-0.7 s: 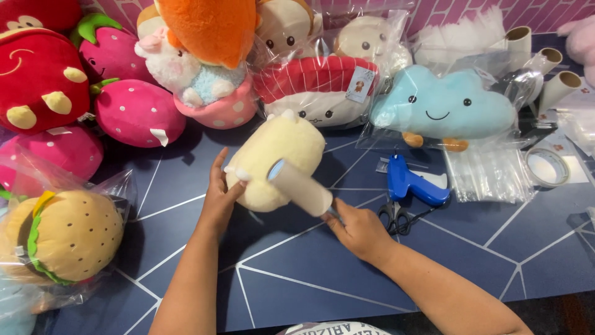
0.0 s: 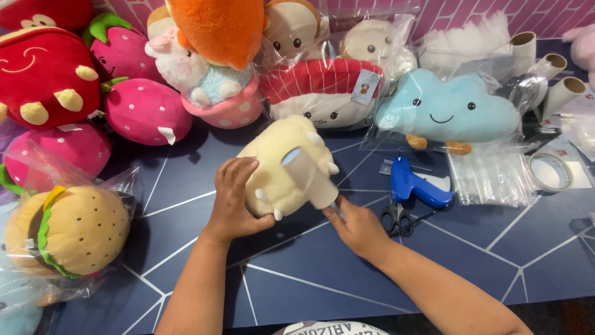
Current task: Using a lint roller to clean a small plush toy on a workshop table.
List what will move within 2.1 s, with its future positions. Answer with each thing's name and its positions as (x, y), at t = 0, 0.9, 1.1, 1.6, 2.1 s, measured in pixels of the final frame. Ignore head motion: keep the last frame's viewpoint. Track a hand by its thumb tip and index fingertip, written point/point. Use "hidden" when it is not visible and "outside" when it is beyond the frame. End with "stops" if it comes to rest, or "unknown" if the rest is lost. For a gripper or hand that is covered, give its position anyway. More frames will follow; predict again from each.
small cream plush toy: (284, 167) (274, 163) (275, 166) (275, 174) (281, 185)
lint roller: (312, 180) (317, 171) (307, 185) (306, 190) (318, 183)
left hand: (272, 214)/(259, 161) (268, 197)/(233, 144) (255, 214)/(244, 155) (269, 206)/(240, 164) (263, 228)/(252, 175)
right hand: (326, 211)/(332, 206) (330, 200)/(334, 198) (322, 212)/(327, 211) (326, 219)/(332, 213) (336, 216)/(335, 195)

